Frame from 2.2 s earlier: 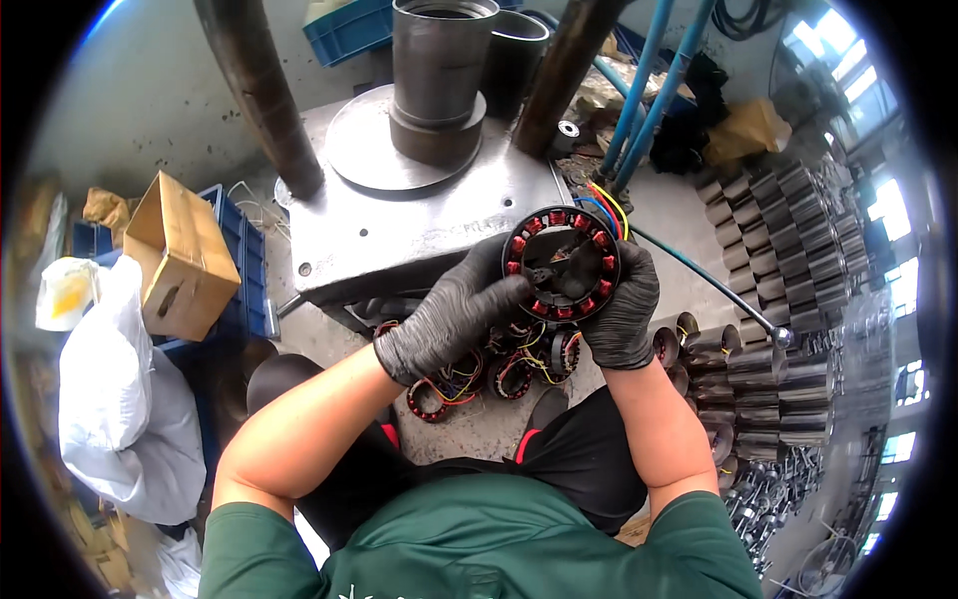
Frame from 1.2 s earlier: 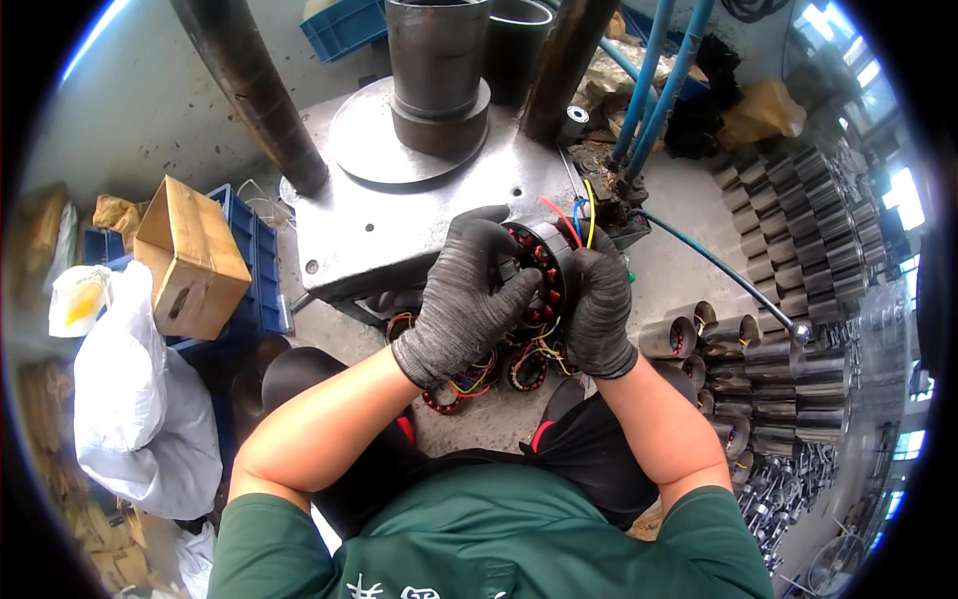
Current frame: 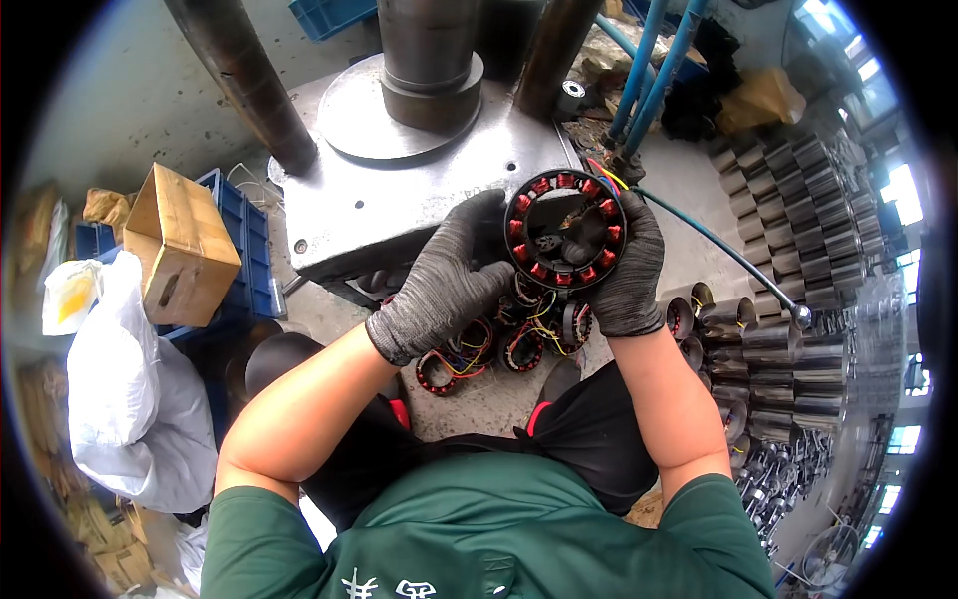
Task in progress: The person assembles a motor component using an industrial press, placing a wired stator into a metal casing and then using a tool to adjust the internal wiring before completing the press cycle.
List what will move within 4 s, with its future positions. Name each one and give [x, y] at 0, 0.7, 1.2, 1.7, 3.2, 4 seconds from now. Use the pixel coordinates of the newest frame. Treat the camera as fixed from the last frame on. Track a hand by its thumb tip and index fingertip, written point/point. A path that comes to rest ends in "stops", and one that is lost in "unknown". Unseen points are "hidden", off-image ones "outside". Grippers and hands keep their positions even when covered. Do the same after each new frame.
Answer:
wired stator ring with red coils: [564, 229] [556, 226] [549, 224] [538, 224] [562, 225] [555, 246]
left hand: [513, 271]/[504, 197] [534, 276]/[516, 194] [524, 271]/[508, 199] [512, 263]/[488, 203] [536, 285]/[539, 220] [531, 248]/[539, 219]
right hand: [624, 191]/[591, 179] [621, 191]/[573, 181] [608, 188]/[563, 186] [604, 189]/[553, 191] [629, 208]/[560, 193] [618, 225]/[551, 193]

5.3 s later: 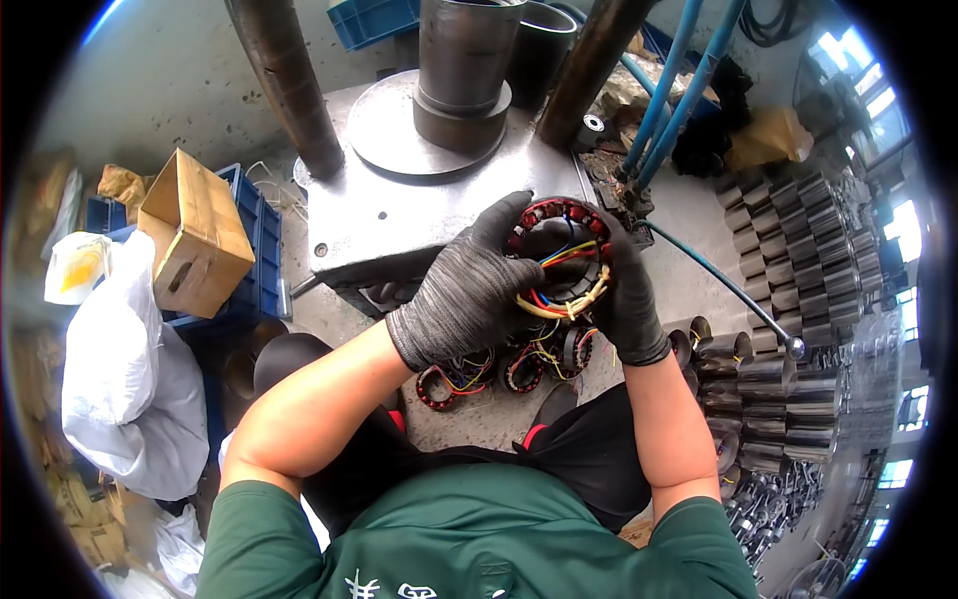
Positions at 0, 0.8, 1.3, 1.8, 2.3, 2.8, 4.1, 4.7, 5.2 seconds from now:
wired stator ring with red coils: [558, 259] [501, 236] [478, 227] [481, 246] [493, 268] [500, 276] stops
thin metal rod tool: [585, 181] [585, 181] [587, 177] [635, 207] [617, 272] [591, 271] [577, 282] [591, 261] [587, 272]
left hand: [537, 294]/[557, 258] [481, 213]/[492, 199] [462, 217]/[459, 189] [457, 242]/[459, 195] [490, 263]/[490, 217] [490, 270]/[502, 226] [497, 255]/[502, 230] [490, 268]/[501, 232] [497, 267]/[498, 233]
right hand: [627, 228]/[568, 212] [545, 265]/[546, 216] [592, 192]/[591, 171] [632, 209]/[623, 185] [613, 274]/[605, 251] [576, 273]/[569, 260] [558, 277]/[554, 262] [577, 260]/[575, 242] [570, 265]/[564, 253]

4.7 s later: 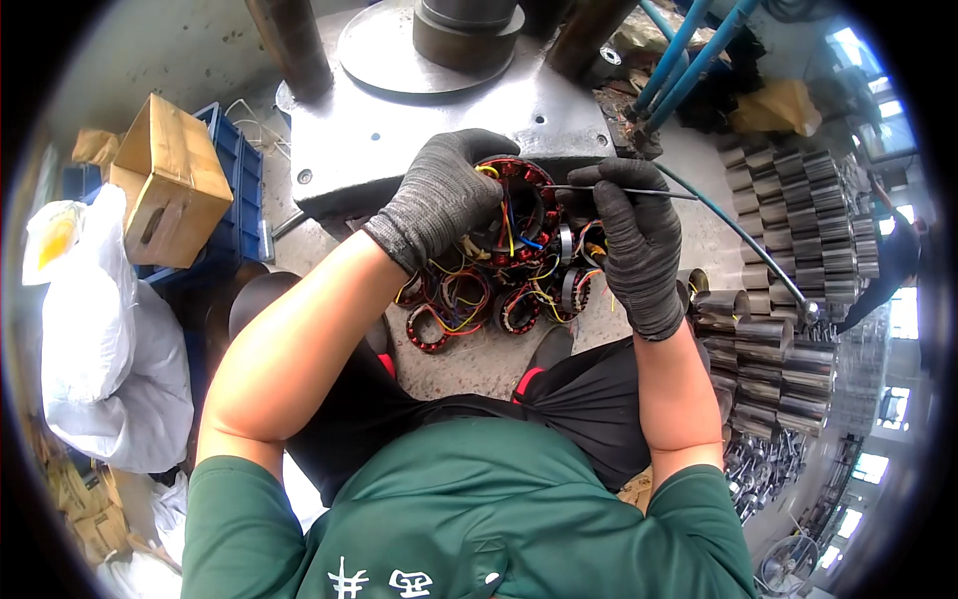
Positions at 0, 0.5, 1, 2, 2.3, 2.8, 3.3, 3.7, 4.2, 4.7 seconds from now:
thin metal rod tool: [618, 190] [614, 201] [601, 222] [632, 212] [637, 206] [633, 205] [635, 211] [633, 209] [573, 242] [592, 213]
left hand: [498, 194]/[509, 157] [506, 194]/[506, 158] [498, 191]/[505, 153] [503, 209]/[524, 176] [501, 210]/[523, 174] [500, 214]/[528, 176] [502, 212]/[528, 177] [504, 216]/[530, 178] [506, 210]/[509, 182] [493, 192]/[489, 160]
right hand: [600, 189]/[599, 169] [593, 194]/[587, 180] [574, 205]/[568, 191] [614, 208]/[612, 185] [626, 201]/[624, 179] [622, 200]/[618, 181] [631, 204]/[629, 183] [625, 204]/[623, 182] [551, 227]/[545, 217] [581, 213]/[576, 199]

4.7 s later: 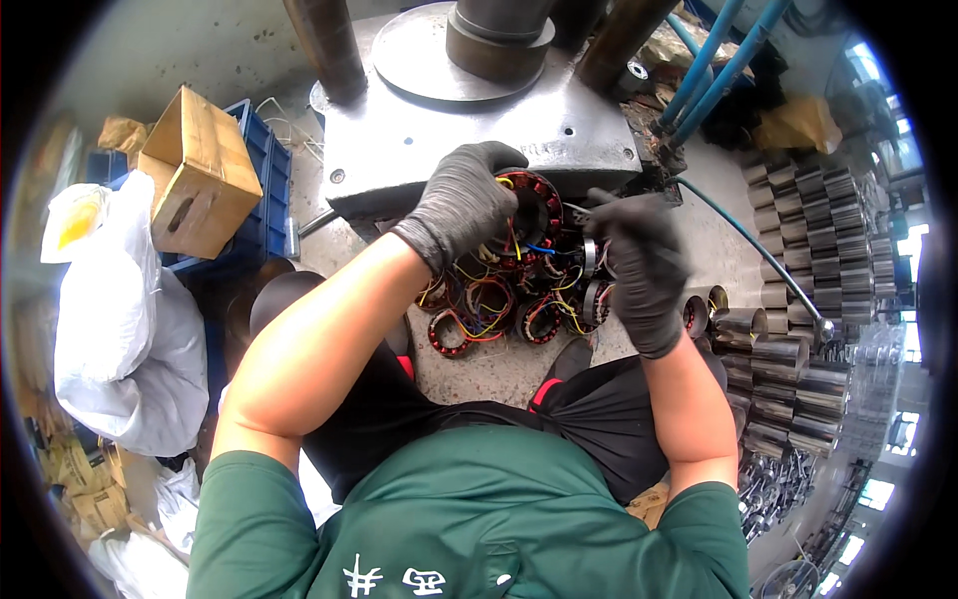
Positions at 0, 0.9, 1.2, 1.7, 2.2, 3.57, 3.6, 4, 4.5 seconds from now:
wired stator ring with red coils: [516, 219] [533, 208] [528, 212] [513, 198] stops
thin metal rod tool: [617, 225] [646, 238] [616, 236] [646, 225] [636, 242] [629, 226] [629, 226] [595, 223] [640, 215]
left hand: [521, 201]/[518, 169] [531, 198]/[535, 155] [523, 199]/[526, 158] [517, 188]/[510, 149] [492, 190]/[524, 155] [494, 194]/[516, 160] [494, 195]/[517, 160] [497, 199]/[509, 163] [518, 185]/[509, 142]
right hand: [606, 224]/[601, 210] [619, 219]/[611, 210] [588, 220]/[579, 207] [626, 220]/[626, 194] [632, 238]/[620, 225] [629, 228]/[629, 215] [628, 229]/[629, 217] [596, 238]/[594, 229] [652, 215]/[649, 189]

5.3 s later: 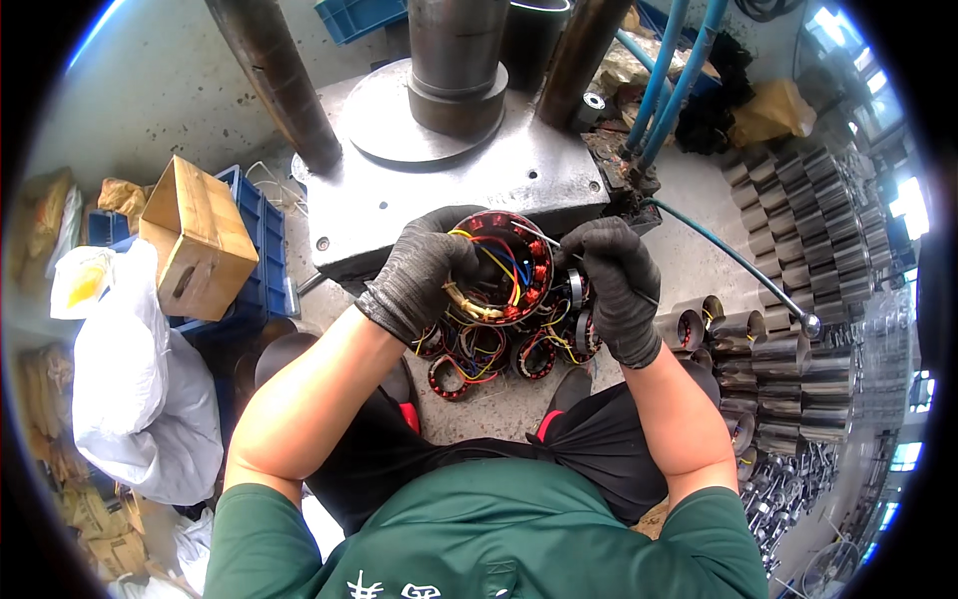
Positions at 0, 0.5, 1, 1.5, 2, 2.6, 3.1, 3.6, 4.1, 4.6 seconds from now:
wired stator ring with red coils: [497, 267] [499, 270] [502, 272] [439, 207] [413, 195] [421, 192] outside outside outside outside
thin metal rod tool: [581, 259] [593, 264] [595, 266] [601, 165] [573, 162] stops
left hand: [469, 266]/[497, 225] [473, 268]/[498, 219] [476, 266]/[499, 220] [418, 205]/[419, 162] [391, 180]/[379, 157] [430, 228]/[410, 201] outside outside outside outside
right hand: [585, 257]/[585, 251] [600, 258]/[595, 248] [610, 262]/[601, 239] [602, 175]/[598, 163] [554, 178]/[561, 159] [557, 289]/[550, 252] [545, 302]/[534, 269] [519, 311]/[518, 281] [510, 317]/[509, 293] [499, 319]/[495, 291]

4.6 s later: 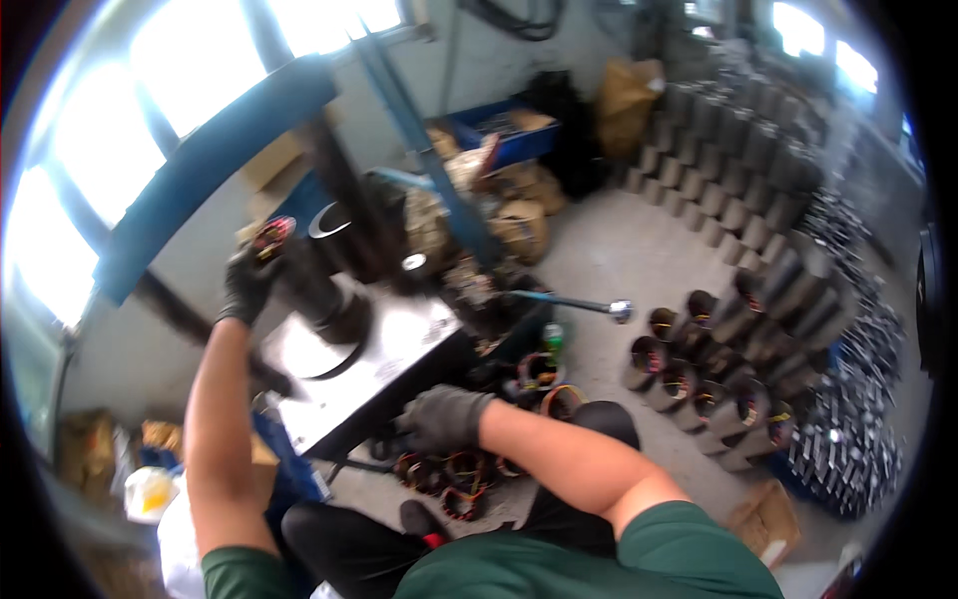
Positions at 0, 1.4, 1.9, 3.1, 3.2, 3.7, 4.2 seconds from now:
shiny cylindrical metal casing: hidden [368, 525] [368, 531] [220, 269] [229, 252] [252, 210] [265, 207]
blue press lever with ball knob: [566, 301] [566, 301] [566, 301] [528, 252] [533, 257] [526, 266] [540, 255]
left hand: [288, 253]/[276, 239] [417, 581]/[404, 580] [378, 539]/[366, 542] [195, 311]/[197, 315] [200, 281]/[200, 287] [218, 193]/[216, 215] [238, 181]/[232, 201]
right hand: [416, 445]/[415, 428] [549, 383]/[542, 380] [663, 294]/[655, 274] [545, 190]/[559, 146] [545, 190]/[562, 147] [540, 187]/[559, 151] [570, 175]/[569, 164]

